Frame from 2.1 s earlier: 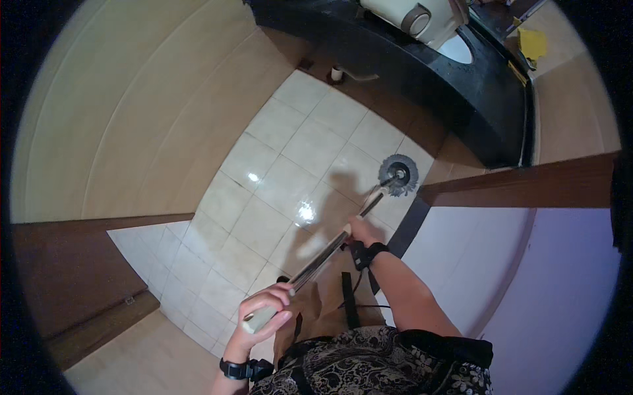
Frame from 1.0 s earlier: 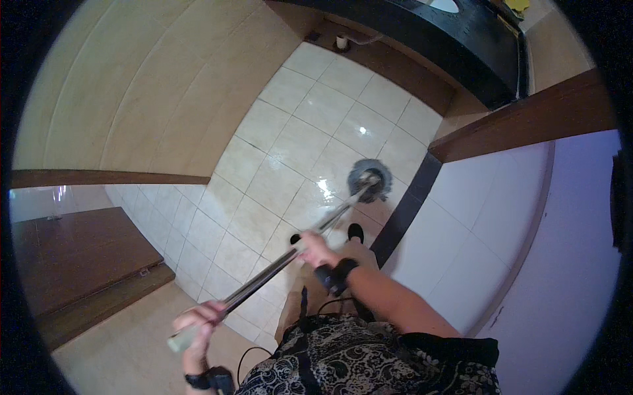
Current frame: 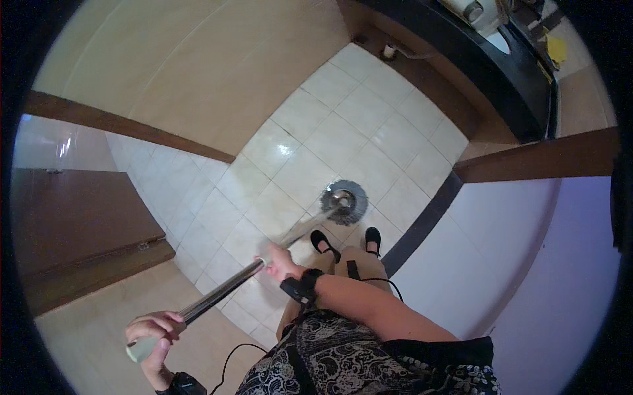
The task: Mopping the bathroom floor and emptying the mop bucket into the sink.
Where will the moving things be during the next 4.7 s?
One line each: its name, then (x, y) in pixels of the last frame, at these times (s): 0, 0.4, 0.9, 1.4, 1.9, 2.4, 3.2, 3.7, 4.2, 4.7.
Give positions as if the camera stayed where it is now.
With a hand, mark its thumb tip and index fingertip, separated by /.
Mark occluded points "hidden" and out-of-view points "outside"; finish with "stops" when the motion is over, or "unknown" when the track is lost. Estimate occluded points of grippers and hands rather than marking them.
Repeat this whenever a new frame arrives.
spin mop with metal handle and round grey head: (269, 257) (199, 190) (265, 49) (285, 35) (220, 34) (249, 65) (279, 60) (311, 26) stops
left hand: (170, 343)/(170, 341) (211, 322)/(197, 316) (168, 159)/(175, 176) (214, 110)/(221, 123) (168, 84)/(172, 95) (233, 112)/(231, 115) (239, 113)/(220, 132) (307, 97)/(305, 106) (335, 63)/(335, 67) outside
right hand: (271, 242)/(269, 243) (239, 195)/(241, 198) (275, 165)/(273, 179) (462, 145)/(462, 148) (451, 134)/(450, 135) (457, 122)/(454, 124) (466, 78)/(465, 80) (468, 69)/(467, 70) (509, 49)/(506, 48) (522, 28)/(520, 28)

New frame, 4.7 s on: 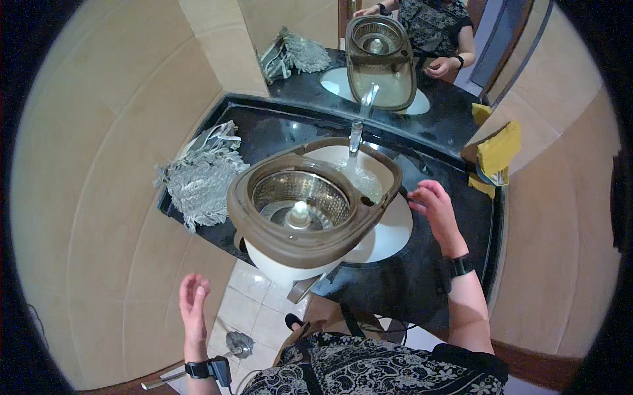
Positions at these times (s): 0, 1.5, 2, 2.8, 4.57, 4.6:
left hand: (200, 290)/(196, 277) (258, 218)/(235, 195) (258, 215)/(235, 194) (258, 215)/(240, 194) (257, 222)/(235, 198) (256, 223)/(235, 198)
right hand: (423, 190)/(420, 186) (391, 182)/(382, 175) (390, 181)/(382, 176) (391, 182)/(382, 177) (367, 182)/(365, 179) (368, 177)/(366, 175)

